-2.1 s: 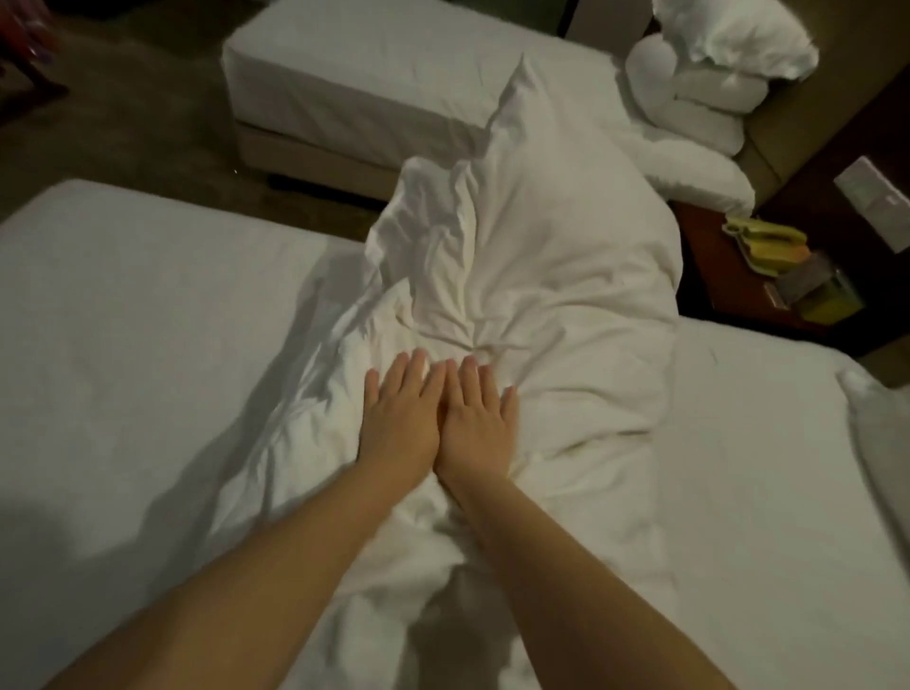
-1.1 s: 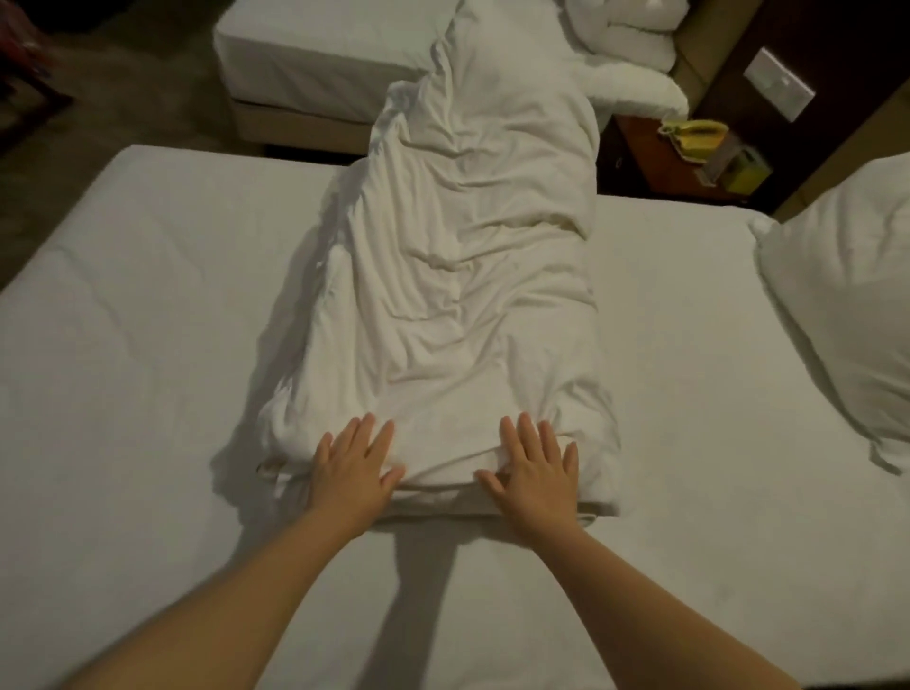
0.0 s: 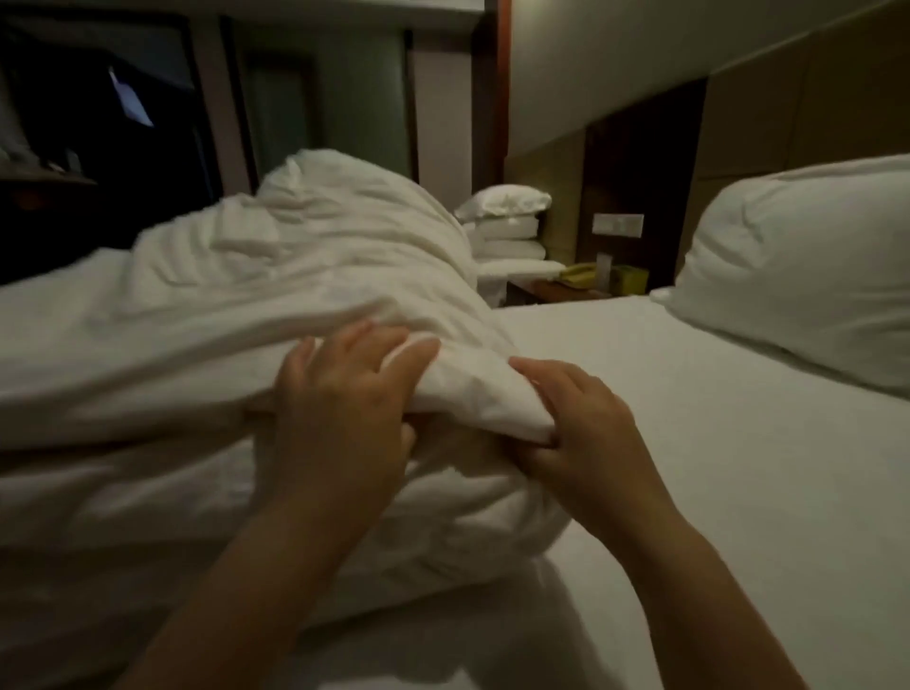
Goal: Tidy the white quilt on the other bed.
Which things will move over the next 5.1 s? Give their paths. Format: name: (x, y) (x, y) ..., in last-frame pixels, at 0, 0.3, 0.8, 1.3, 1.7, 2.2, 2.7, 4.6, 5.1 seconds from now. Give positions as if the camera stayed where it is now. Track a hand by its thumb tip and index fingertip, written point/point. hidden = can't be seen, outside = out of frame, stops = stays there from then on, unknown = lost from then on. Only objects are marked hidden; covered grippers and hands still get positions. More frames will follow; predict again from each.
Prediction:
white folded quilt: (284, 370) (327, 381) (270, 389) (243, 371) (269, 353) (255, 338) (264, 329) (262, 411) (262, 414)
left hand: (404, 427)/(431, 348) (431, 401)/(434, 371) (403, 436)/(429, 402) (413, 381)/(416, 312) (476, 399)/(502, 338) (485, 376)/(462, 374) (449, 347)/(455, 246) (161, 639)/(197, 617) outside
right hand: (490, 427)/(504, 355) (519, 431)/(527, 373) (581, 468)/(589, 434) (474, 448)/(555, 386) (584, 494)/(614, 458) (509, 428)/(585, 415) (546, 408)/(529, 415) outside/(303, 644) outside/(243, 576)

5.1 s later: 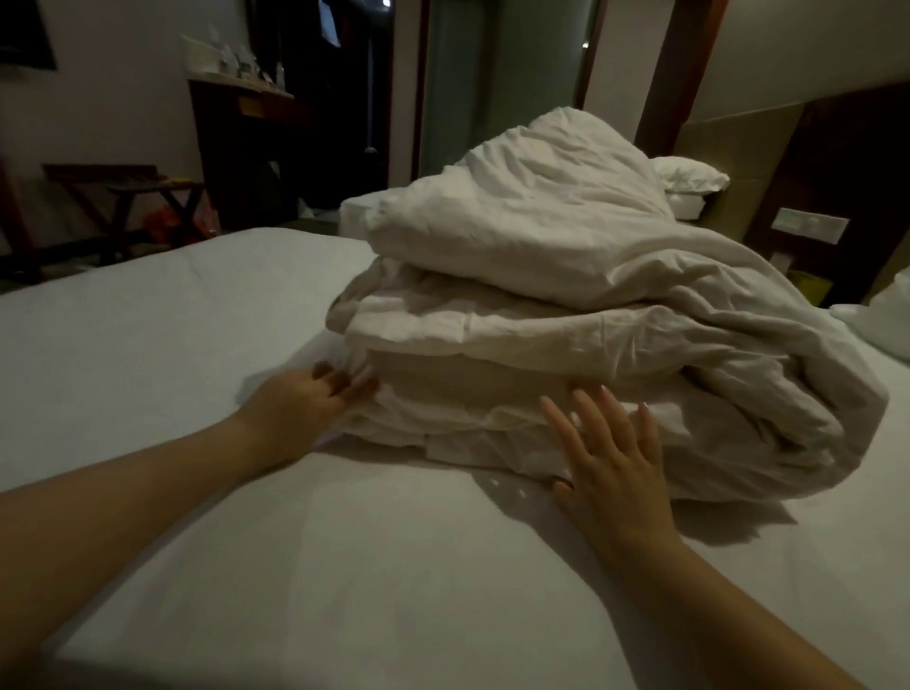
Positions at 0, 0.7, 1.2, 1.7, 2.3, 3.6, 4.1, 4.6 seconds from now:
white folded quilt: (590, 306) (594, 305) (588, 311) (581, 334) (582, 326) (559, 297) stops
left hand: (362, 396)/(376, 370) (389, 308)/(386, 295) (343, 344)/(349, 353) (434, 191)/(429, 185) (363, 352)/(350, 347) (360, 395)/(366, 354) outside outside
right hand: (560, 487)/(552, 402) (477, 351)/(486, 312) (410, 350)/(410, 328) (506, 182)/(515, 191) (418, 355)/(431, 311) (426, 351)/(439, 335) outside outside

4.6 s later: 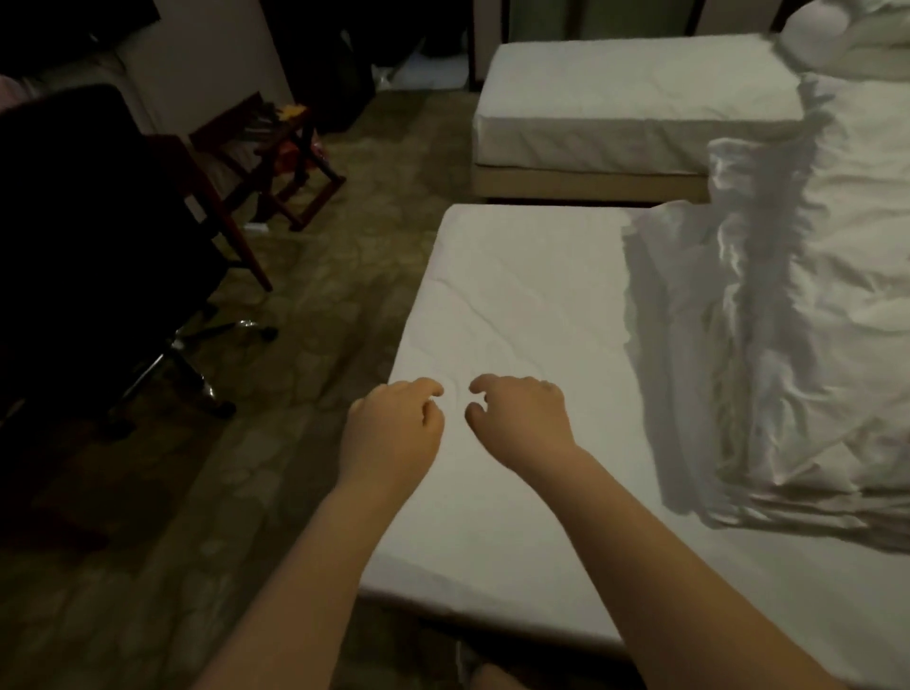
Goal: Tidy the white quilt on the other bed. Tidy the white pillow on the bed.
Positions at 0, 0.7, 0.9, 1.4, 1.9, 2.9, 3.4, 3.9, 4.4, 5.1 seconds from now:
white folded quilt: (803, 334) (803, 334) (803, 334) (803, 334) (803, 334) (803, 334) (803, 334) (818, 324) (789, 318) (783, 297)
left hand: (427, 393)/(436, 379) (459, 206)/(474, 213) (466, 162)/(484, 169) (453, 125)/(472, 112) (481, 51)/(493, 53) (634, 14)/(639, 18) (775, 59)/(791, 63) (829, 118)/(852, 114) (860, 52)/(869, 57) outside
right hand: (473, 396)/(471, 385) (481, 222)/(491, 220) (489, 201)/(501, 202) (473, 140)/(486, 142) (497, 61)/(503, 69) (645, 30)/(652, 37) (764, 60)/(777, 71) (796, 145)/(806, 163) (767, 147)/(701, 179) (844, 123)/(845, 120)

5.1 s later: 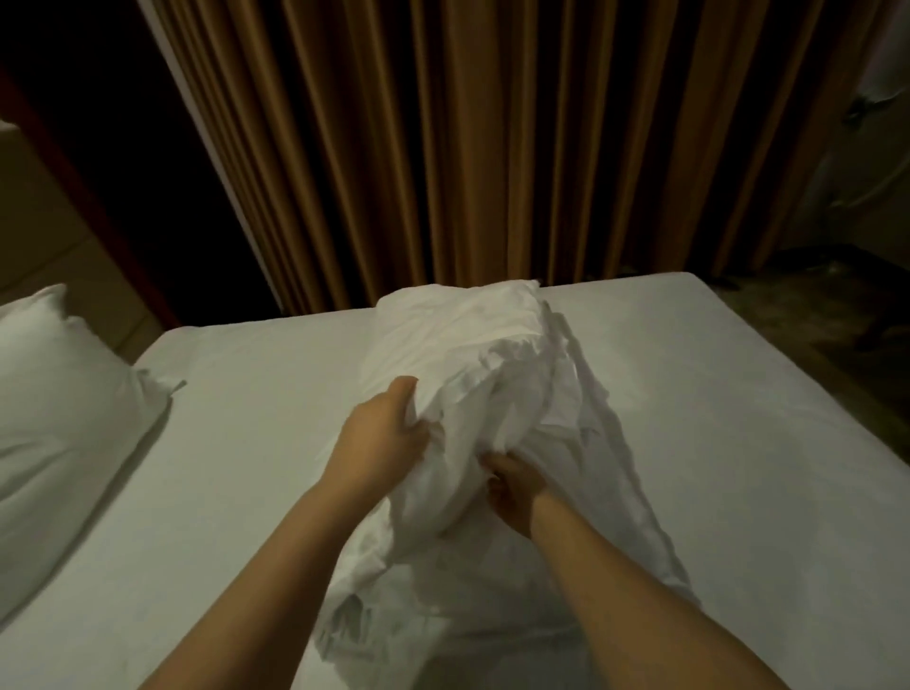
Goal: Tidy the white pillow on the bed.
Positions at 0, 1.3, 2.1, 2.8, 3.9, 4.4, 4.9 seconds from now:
white folded quilt: (469, 469) (453, 457) (458, 453) (422, 412) (450, 454) (446, 467) (448, 466)
left hand: (421, 412)/(415, 375) (605, 536)/(607, 501) (440, 561)/(376, 493) (230, 471)/(220, 437) (583, 577)/(598, 547) (576, 631)/(585, 608) (557, 585)/(549, 577)
right hand: (474, 459)/(477, 451) (624, 561)/(616, 564) (487, 403)/(469, 406) (372, 267)/(369, 271) (578, 410)/(582, 417) (589, 492)/(589, 504) (602, 547)/(595, 559)

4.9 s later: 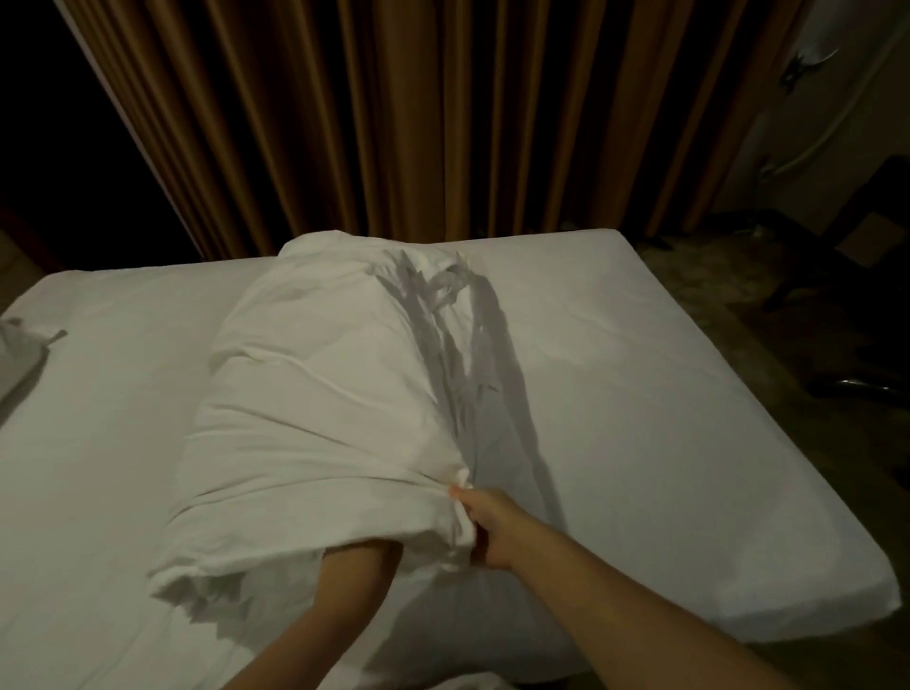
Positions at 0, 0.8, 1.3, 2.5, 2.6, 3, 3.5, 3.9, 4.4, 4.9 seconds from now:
white folded quilt: (341, 420) (315, 417) (297, 421) (319, 406) (327, 408) (341, 409) (347, 405) (369, 424) (343, 417) (362, 449)
left hand: (395, 532)/(395, 525) (246, 485)/(245, 469) (186, 543)/(174, 548) (285, 330)/(261, 283) (286, 321)/(268, 291) (217, 294)/(194, 254) (278, 220)/(249, 167) (368, 348)/(360, 318) (219, 231)/(183, 199) (416, 365)/(404, 333)
right hand: (443, 495)/(433, 507) (300, 229)/(298, 229) (281, 284)/(276, 266) (275, 288)/(262, 290) (336, 308)/(326, 308) (400, 498)/(422, 502) (416, 252)/(420, 227) (440, 415)/(448, 415) (544, 509)/(550, 502) (432, 385)/(458, 391)

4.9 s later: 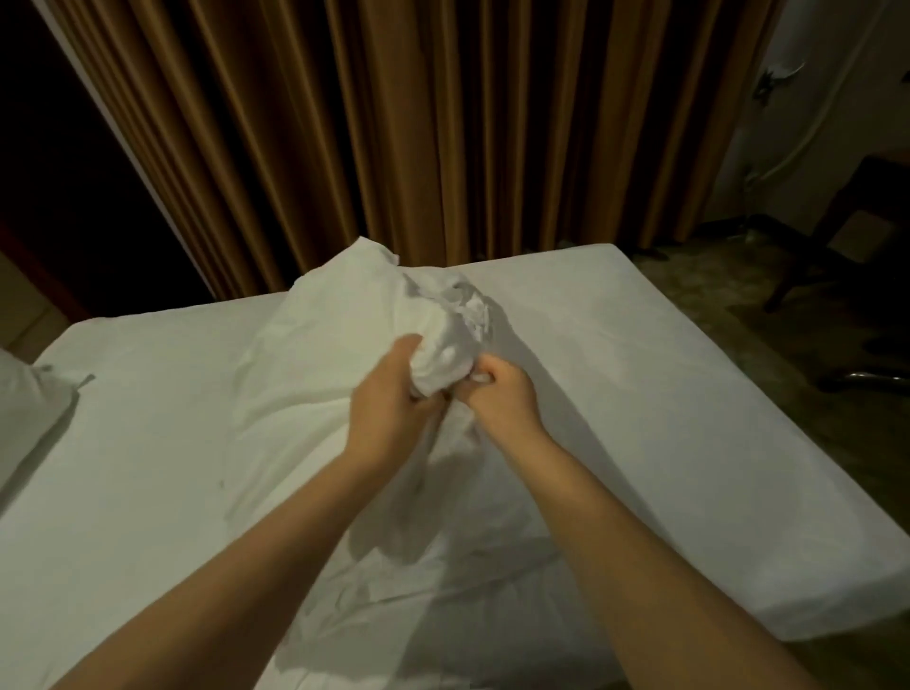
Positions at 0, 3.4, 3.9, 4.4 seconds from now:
white folded quilt: (398, 448) (288, 443) (339, 427) (453, 385)
left hand: (442, 368)/(429, 341) (245, 297)/(243, 266) (383, 304)/(376, 280) (564, 456)/(575, 432)
right hand: (455, 388)/(481, 389) (245, 508)/(236, 504) (428, 488)/(415, 472) (600, 391)/(561, 419)

